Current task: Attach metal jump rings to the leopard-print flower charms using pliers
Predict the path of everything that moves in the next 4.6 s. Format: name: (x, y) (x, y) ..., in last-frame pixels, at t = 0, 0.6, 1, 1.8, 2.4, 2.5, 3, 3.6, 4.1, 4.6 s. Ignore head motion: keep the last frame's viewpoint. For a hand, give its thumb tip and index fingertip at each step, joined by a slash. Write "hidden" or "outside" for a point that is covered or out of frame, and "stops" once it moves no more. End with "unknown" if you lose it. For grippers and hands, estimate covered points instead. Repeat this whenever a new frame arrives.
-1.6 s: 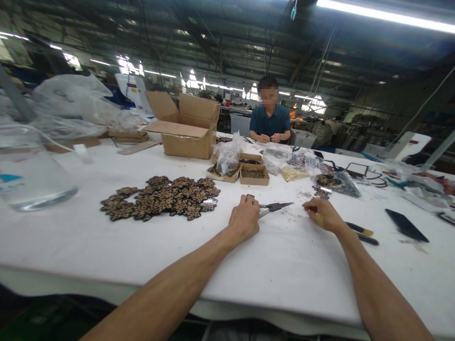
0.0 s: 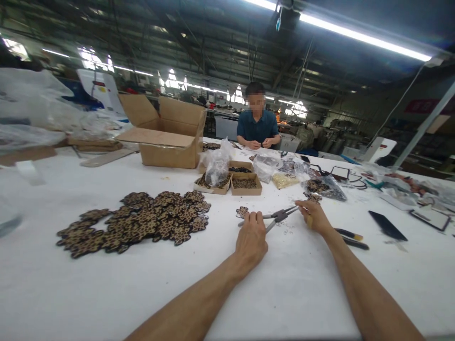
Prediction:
grey metal long-nose pliers: (280, 216) (276, 212) (271, 205) (272, 210) stops
left hand: (256, 238)/(264, 221) (253, 231)/(261, 209) (249, 225)/(257, 204) (250, 232)/(258, 204) (251, 233)/(263, 205) (251, 234)/(263, 206) (251, 235)/(264, 206) (251, 235)/(262, 206) (250, 232)/(261, 213) (250, 233)/(261, 209)
right hand: (301, 208)/(296, 204) (300, 214)/(295, 214) (302, 216)/(297, 213) (296, 206)/(295, 201) (298, 207)/(296, 202) (298, 207)/(296, 202) (299, 208)/(296, 204) (293, 211)/(293, 202) stops

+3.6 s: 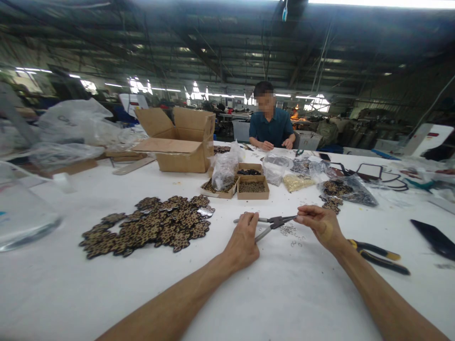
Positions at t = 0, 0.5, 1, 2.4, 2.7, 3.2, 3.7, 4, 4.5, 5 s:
left hand: (250, 245)/(263, 214) (250, 243)/(262, 221) (250, 243)/(262, 217) (248, 244)/(262, 221) (249, 243)/(264, 217) (248, 240)/(263, 215) (248, 242)/(263, 222) (247, 241)/(261, 225) (246, 240)/(261, 217) (248, 240)/(265, 212)
right hand: (299, 220)/(300, 209) (299, 218)/(299, 214) (299, 220)/(299, 213) (300, 223)/(301, 217) (303, 222)/(305, 217) (308, 228)/(307, 220) (307, 224)/(307, 218) (308, 219)/(304, 214) (302, 231)/(299, 214) (297, 228)/(295, 217)

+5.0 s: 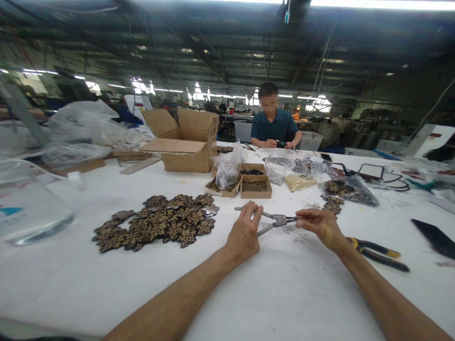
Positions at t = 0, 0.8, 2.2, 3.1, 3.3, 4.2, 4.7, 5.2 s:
left hand: (252, 236)/(269, 209) (252, 233)/(269, 207) (251, 233)/(266, 207) (256, 242)/(265, 214) (257, 242)/(265, 216) stops
right hand: (299, 224)/(297, 215) (304, 221)/(304, 215) (301, 220)/(301, 212) (299, 213)/(300, 209) (299, 212)/(300, 207) (300, 212)/(299, 208) (298, 211)/(299, 205) (296, 212)/(297, 205)

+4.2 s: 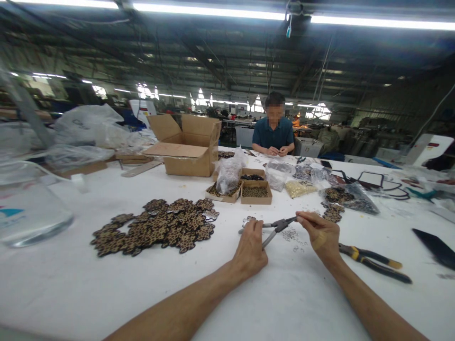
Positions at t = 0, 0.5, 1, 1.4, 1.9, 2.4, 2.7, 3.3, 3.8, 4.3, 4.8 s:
grey metal long-nose pliers: (281, 224) (281, 224) (281, 224) (280, 224) (281, 225) (281, 225) (283, 225) (284, 228) (286, 233) stops
right hand: (301, 219)/(300, 215) (299, 218)/(300, 212) (297, 219)/(298, 212) (298, 221)/(297, 212) (298, 219)/(296, 212) (298, 221)/(297, 214) (303, 218)/(301, 215) (309, 230)/(306, 217) (309, 233)/(307, 228) stops

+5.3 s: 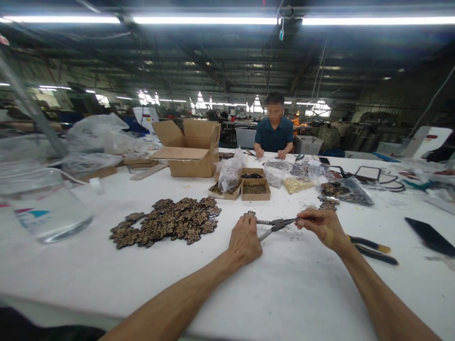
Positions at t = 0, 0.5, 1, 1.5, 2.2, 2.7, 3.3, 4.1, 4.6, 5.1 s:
grey metal long-nose pliers: (279, 224) (279, 225) (278, 225) (268, 209) (270, 208) (272, 209) (272, 212) (279, 214) (278, 207) (277, 206)
left hand: (255, 242)/(259, 222) (254, 244)/(258, 224) (254, 240)/(257, 229) (248, 228)/(252, 222) (250, 227)/(253, 222) (250, 227)/(254, 220) (251, 230)/(259, 226) (255, 237)/(263, 207) (262, 226)/(270, 202) (267, 219)/(274, 198)
right hand: (301, 223)/(299, 217) (301, 224)/(299, 219) (301, 223)/(299, 221) (305, 223)/(304, 220) (304, 217)/(301, 207) (312, 219)/(310, 216) (308, 220)/(311, 222) (307, 208)/(307, 205) (310, 198)/(306, 195) (308, 198)/(305, 192)

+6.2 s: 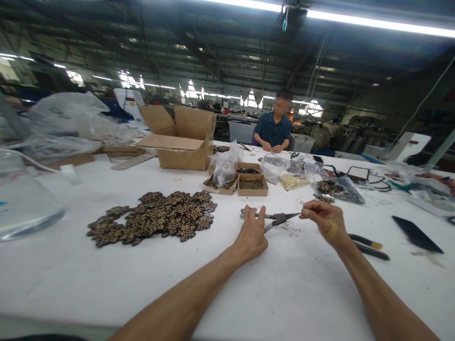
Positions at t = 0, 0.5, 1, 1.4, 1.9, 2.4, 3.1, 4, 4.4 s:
left hand: (259, 240)/(266, 208) (260, 240)/(266, 209) (260, 240)/(269, 212) (260, 239)/(268, 213) (259, 239)/(268, 215) (256, 236)/(265, 218) (254, 238)/(264, 217) (257, 239)/(267, 220) (256, 239)/(266, 220)
right hand: (305, 212)/(306, 207) (308, 211)/(308, 205) (305, 213)/(305, 207) (306, 211)/(301, 208) (301, 218)/(300, 213) (299, 219)/(298, 214) (300, 217)/(297, 212) (303, 222)/(302, 217) (304, 224)/(302, 218)

